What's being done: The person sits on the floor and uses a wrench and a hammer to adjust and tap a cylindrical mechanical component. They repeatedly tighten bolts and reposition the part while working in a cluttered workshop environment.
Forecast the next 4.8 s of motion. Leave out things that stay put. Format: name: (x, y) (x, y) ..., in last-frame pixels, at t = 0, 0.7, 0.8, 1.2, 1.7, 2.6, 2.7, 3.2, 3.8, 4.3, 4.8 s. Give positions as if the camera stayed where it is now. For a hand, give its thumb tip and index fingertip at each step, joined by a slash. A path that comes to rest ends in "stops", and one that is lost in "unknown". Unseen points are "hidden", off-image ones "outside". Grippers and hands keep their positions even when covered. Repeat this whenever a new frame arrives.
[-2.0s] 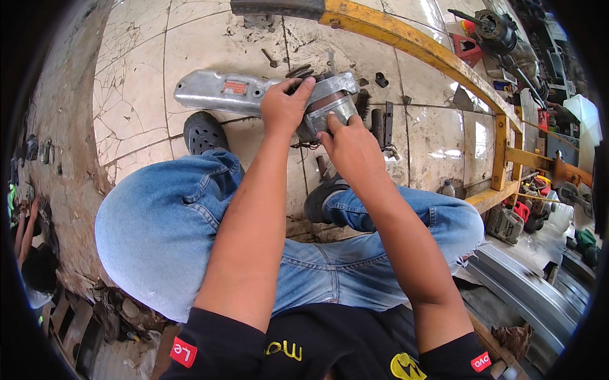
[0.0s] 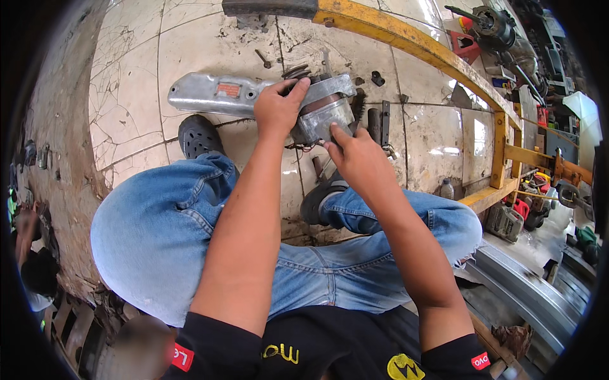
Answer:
wide scraper with black handle: (342, 136) (337, 125) (339, 132) (337, 132) (337, 133) (338, 133) (339, 129) (366, 151) (367, 155) (352, 139) (348, 131)
right hand: (330, 145)/(336, 128) (329, 134)/(335, 117) (331, 142)/(336, 124) (328, 141)/(332, 123) (327, 141)/(331, 123) (326, 143)/(329, 123) (327, 140)/(330, 120) (380, 124)/(355, 130) (386, 130)/(355, 131) (348, 151)/(349, 130) (345, 142)/(342, 123)

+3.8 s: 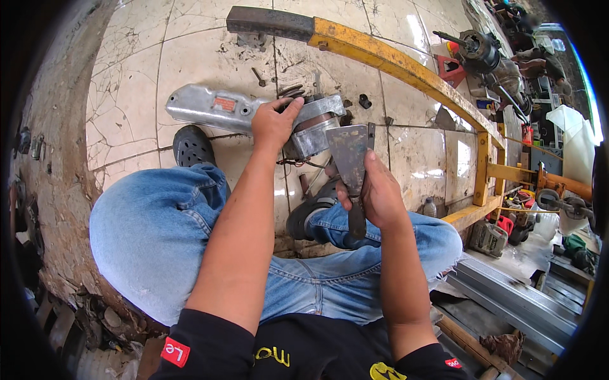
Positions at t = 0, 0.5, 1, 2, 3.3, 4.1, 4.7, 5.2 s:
wide scraper with black handle: (352, 173) (338, 159) (335, 151) (341, 157) (334, 149) (335, 158) (338, 152) (335, 149)
right hand: (370, 149)/(342, 150) (334, 169)/(336, 149) (332, 161)/(330, 143) (336, 167)/(334, 149) (330, 160)/(327, 143) (332, 169)/(331, 153) (334, 164)/(333, 147) (329, 162)/(329, 146)

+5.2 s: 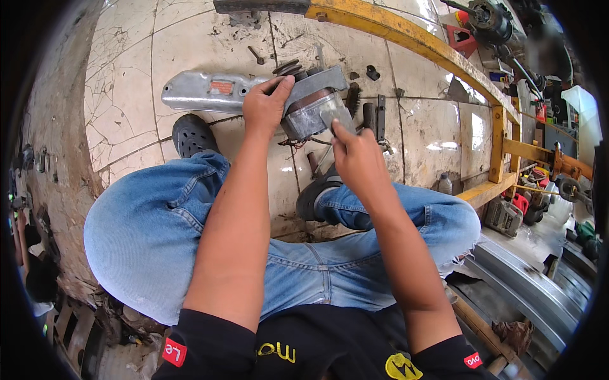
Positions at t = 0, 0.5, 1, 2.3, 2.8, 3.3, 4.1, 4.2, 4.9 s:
wide scraper with black handle: (342, 126) (342, 135) (342, 124) (358, 137) (339, 140) (334, 128) (339, 130) (340, 133) (339, 137)
left hand: (293, 78)/(285, 81) (291, 79)/(282, 82) (292, 77)/(285, 80) (286, 80)/(279, 84) (272, 85)/(267, 86) (264, 87)/(264, 89) (268, 84)/(268, 88) stops
right hand: (335, 141)/(334, 124) (338, 149)/(337, 131) (337, 140)/(336, 121) (351, 137)/(364, 119) (330, 150)/(339, 125) (322, 136)/(327, 118) (327, 136)/(330, 123) (328, 141)/(331, 127) (330, 145)/(332, 131)

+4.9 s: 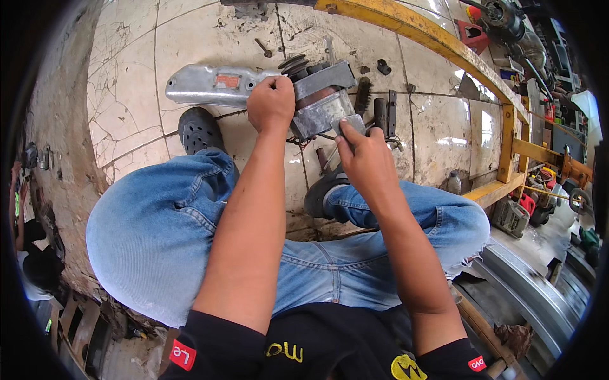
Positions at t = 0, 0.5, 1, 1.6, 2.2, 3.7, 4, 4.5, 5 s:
wide scraper with black handle: (351, 132) (351, 114) (375, 149) (388, 120) (372, 128) (358, 143) (351, 146) (345, 131) (345, 131)
silver combination wrench: (329, 49) (329, 49) (329, 49) (329, 49) (329, 49) (329, 49) (329, 49) (329, 49) (351, 53)
left hand: (281, 78)/(279, 81) (280, 77)/(279, 80) (286, 75)/(282, 79) (276, 79)/(274, 86) (282, 77)/(279, 85) (274, 81)/(272, 87) (271, 84)/(269, 90) (267, 97)/(266, 96) (280, 96)/(277, 95)
right hand: (342, 140)/(344, 126) (337, 120)/(341, 105) (367, 129)/(367, 125) (358, 115)/(358, 121) (346, 126)/(352, 131) (349, 135)/(360, 127) (341, 145)/(349, 135) (335, 72)/(342, 74) (351, 69)/(355, 69)

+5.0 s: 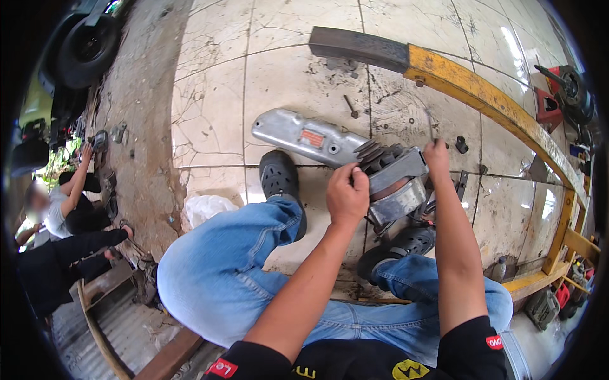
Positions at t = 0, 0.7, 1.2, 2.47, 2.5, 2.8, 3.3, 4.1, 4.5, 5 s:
silver alternator with pulley: (392, 184) (400, 169) stops
silver combination wrench: (431, 129) (435, 237) (432, 236) (423, 230) (407, 234) (412, 225) (413, 227) (428, 224) stops
left hand: (357, 169)/(355, 165) (375, 148)/(368, 144) (369, 146)/(363, 148) stops
right hand: (430, 141)/(434, 140) (428, 230)/(436, 222) (417, 227)/(423, 221) (402, 231)/(405, 232) (398, 231)/(401, 233) (405, 227)/(405, 228) (408, 231)/(408, 231) (412, 233)/(428, 215) (401, 234)/(427, 210) (409, 232)/(434, 210)

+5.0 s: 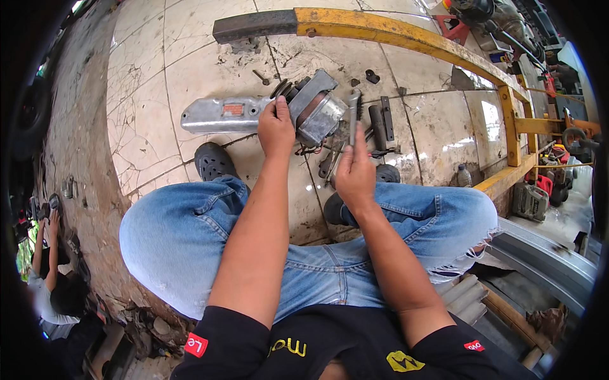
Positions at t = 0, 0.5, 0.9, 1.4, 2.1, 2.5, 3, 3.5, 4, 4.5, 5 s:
wide scraper with black handle: (333, 152) (333, 152) (333, 152) (333, 152) (333, 152) (333, 152) (333, 152) (336, 139) (362, 105) (319, 127) (306, 118)
silver combination wrench: (353, 124) (354, 126) (335, 138) (331, 139) (335, 137) (367, 122) (355, 150) (356, 157) stops
right hand: (346, 150)/(360, 123) (345, 150)/(355, 139) (334, 159)/(339, 155) (331, 161)/(337, 158) (331, 160)/(339, 159) (357, 141)/(358, 143) (358, 160)/(363, 159) (324, 159)/(340, 151) (391, 129)/(385, 109) (355, 146)/(350, 128) (355, 142)/(350, 126)

